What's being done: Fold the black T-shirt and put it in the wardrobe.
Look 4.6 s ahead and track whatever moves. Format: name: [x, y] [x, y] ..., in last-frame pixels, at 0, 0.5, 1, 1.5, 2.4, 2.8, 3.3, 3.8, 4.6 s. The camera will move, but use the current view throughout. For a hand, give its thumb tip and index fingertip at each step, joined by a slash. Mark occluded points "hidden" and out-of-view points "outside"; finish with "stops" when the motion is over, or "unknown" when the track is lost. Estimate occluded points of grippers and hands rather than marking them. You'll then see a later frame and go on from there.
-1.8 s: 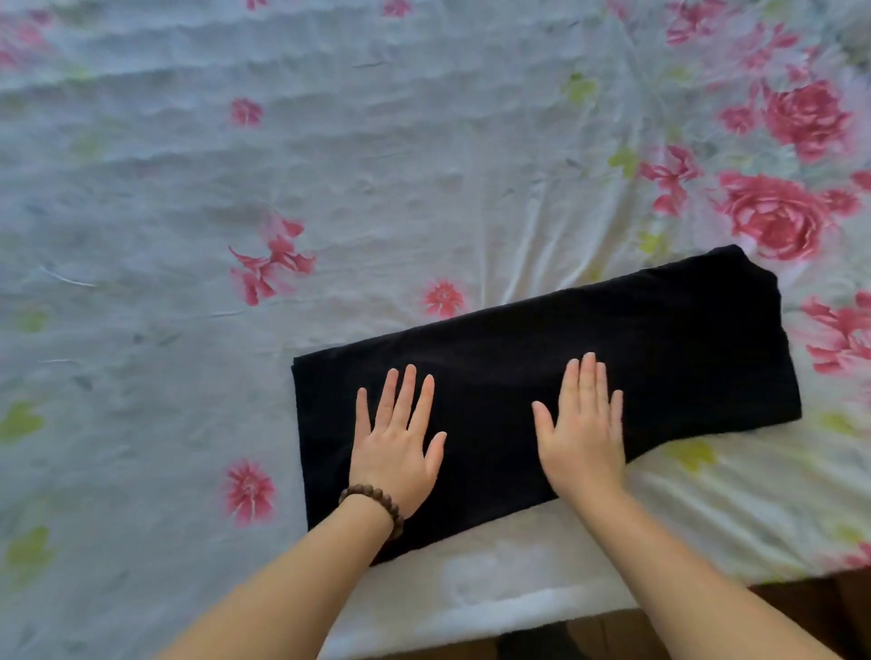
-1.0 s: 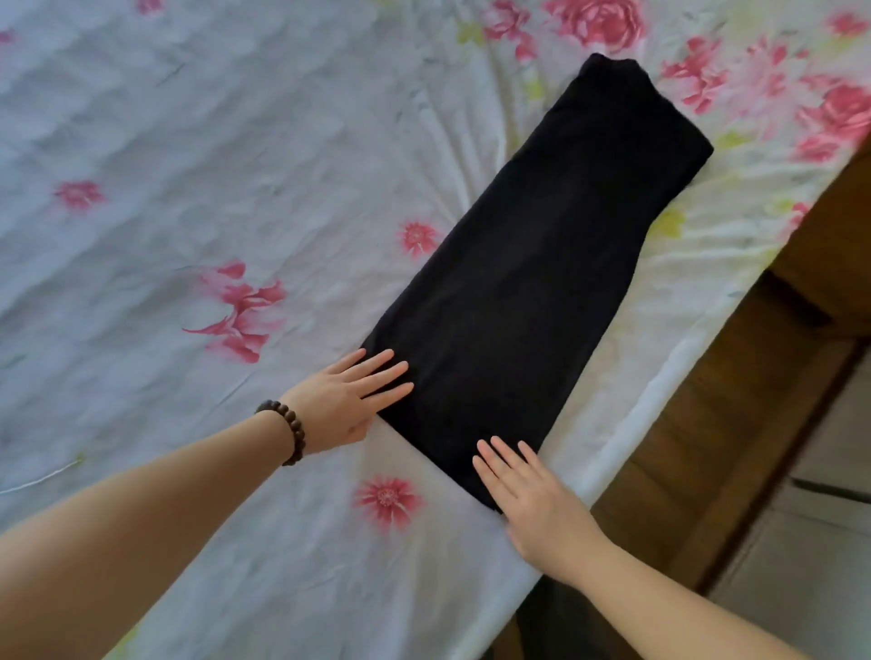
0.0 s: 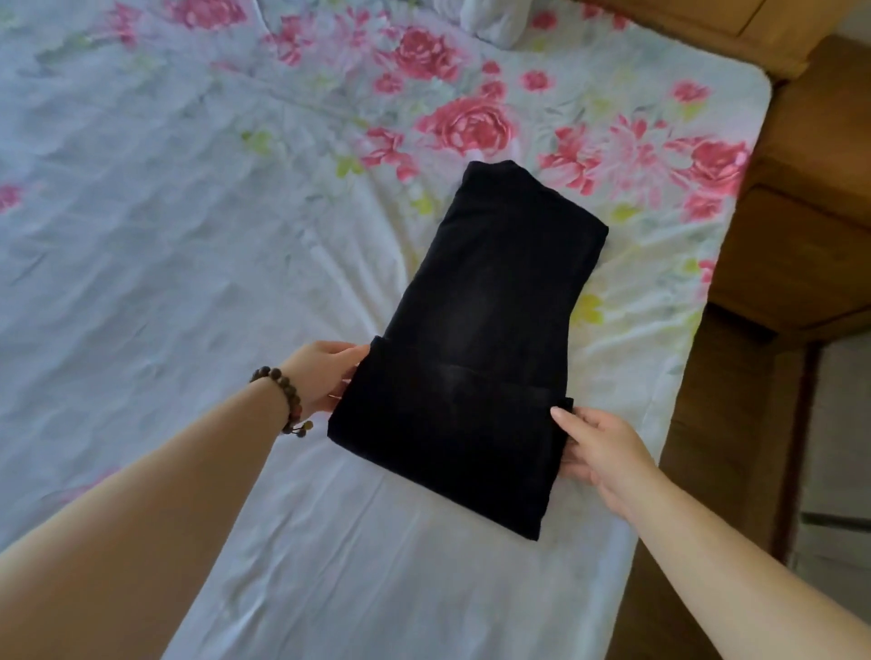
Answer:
black T-shirt: [476, 351] [477, 344] [477, 338] [484, 341] [500, 312] [533, 249] [524, 259] [528, 242] [547, 210]
left hand: [374, 348]/[383, 366] [390, 326]/[397, 337] [376, 350]/[373, 362] [362, 386]/[358, 398] [375, 339]/[385, 342] [449, 176]/[447, 186] [475, 194]/[460, 206] [484, 174]/[475, 190] [485, 230]/[455, 215]
right hand: [550, 412]/[542, 413] [560, 398]/[556, 396] [540, 423]/[551, 436] [541, 470]/[550, 485] [559, 430]/[530, 405] [624, 247]/[614, 250] [592, 244]/[600, 228] [592, 221]/[599, 220] [480, 220]/[462, 206]

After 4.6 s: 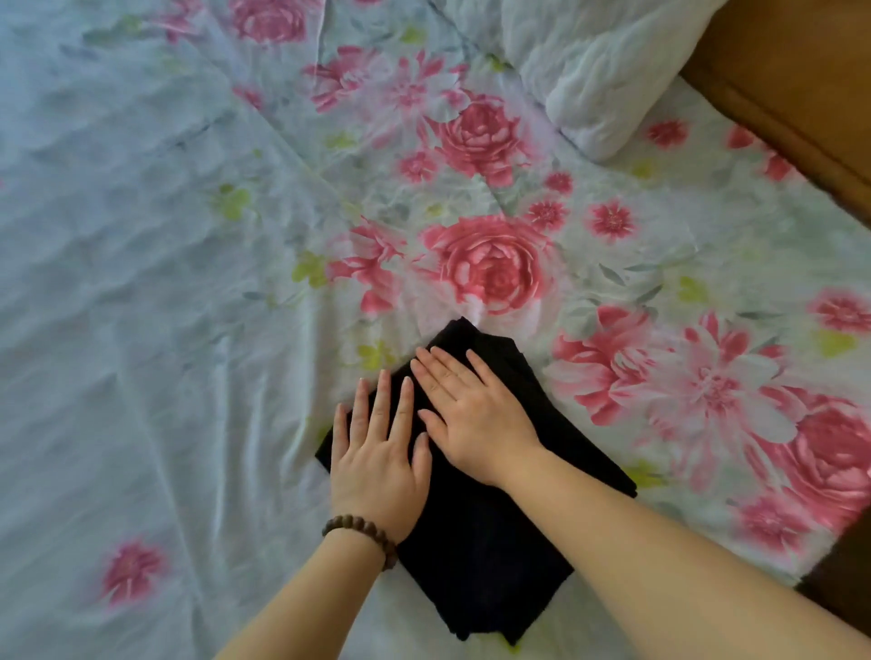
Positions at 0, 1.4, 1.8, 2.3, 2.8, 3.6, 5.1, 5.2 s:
black T-shirt: [476, 490] [476, 490] [476, 490] [475, 481] [473, 478] outside hidden hidden
left hand: [422, 431]/[404, 383] [464, 505]/[433, 436] [385, 353]/[388, 357] [422, 349]/[415, 374] [423, 379]/[407, 366] [331, 599]/[353, 553] unknown
right hand: [426, 409]/[425, 368] [544, 464]/[554, 406] [649, 510]/[617, 514] [584, 516]/[543, 527] [532, 531]/[531, 522] outside/[792, 598] unknown

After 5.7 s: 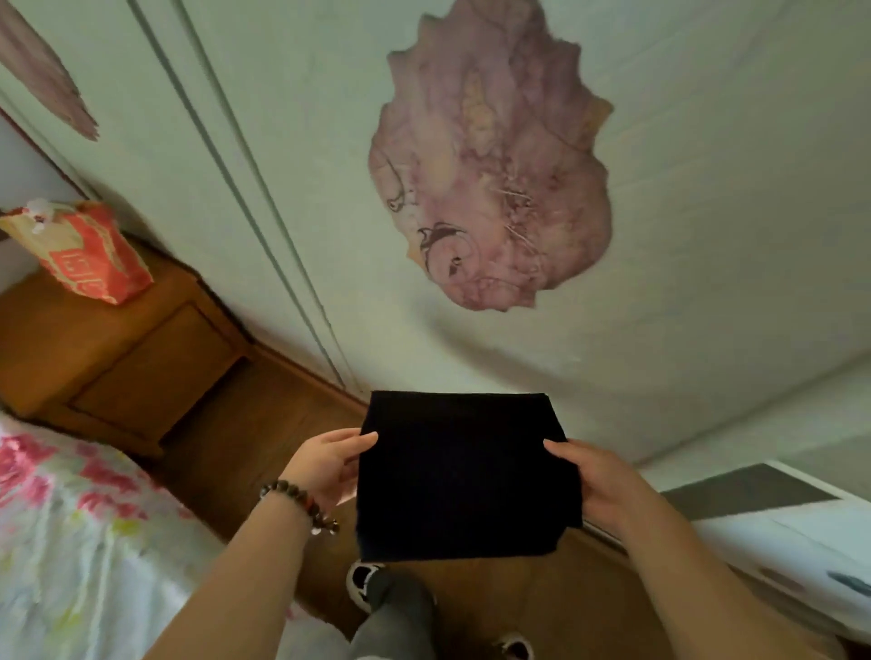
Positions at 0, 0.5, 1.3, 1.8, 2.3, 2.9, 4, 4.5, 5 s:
black T-shirt: [465, 474] [706, 623] outside outside outside outside stops
left hand: [378, 440]/[382, 438] [629, 523]/[628, 521] outside outside outside outside outside/[854, 386] outside/[861, 382] outside
right hand: [538, 445]/[525, 447] outside/[819, 648] outside outside outside outside outside outside outside

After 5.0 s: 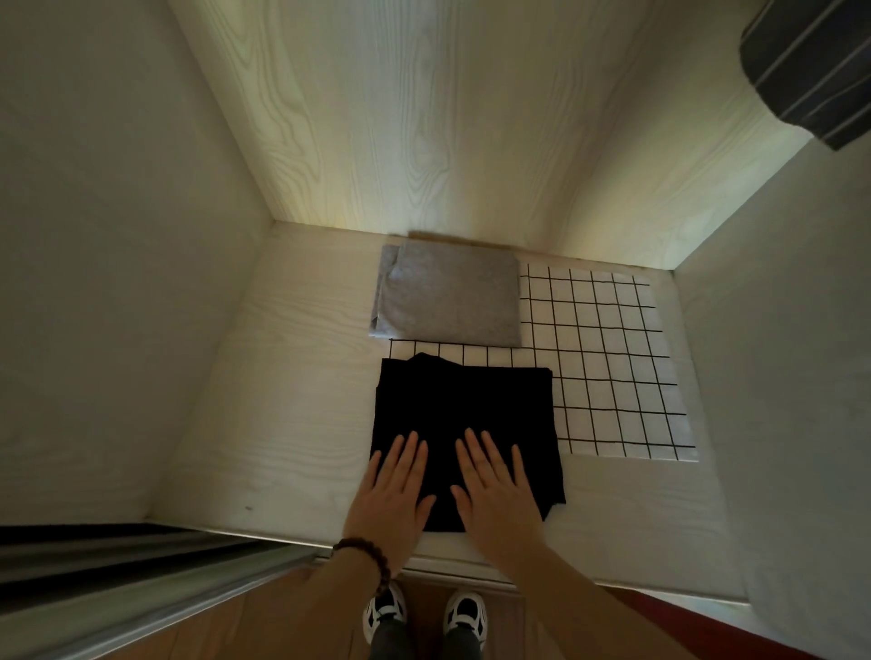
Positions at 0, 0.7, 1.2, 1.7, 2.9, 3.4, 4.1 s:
black T-shirt: [465, 444] [465, 444] [465, 447] [467, 442] [442, 423] stops
left hand: [427, 484]/[412, 451] [358, 441]/[359, 435] [374, 437]/[387, 457] [385, 442]/[389, 406] [352, 398]/[346, 387] [415, 386]/[409, 350] [423, 443]/[412, 409]
right hand: [453, 485]/[464, 449] [570, 433]/[563, 428] [531, 437]/[527, 447] [532, 434]/[517, 424] [523, 421]/[546, 414] [461, 385]/[474, 354] [465, 445]/[488, 415]

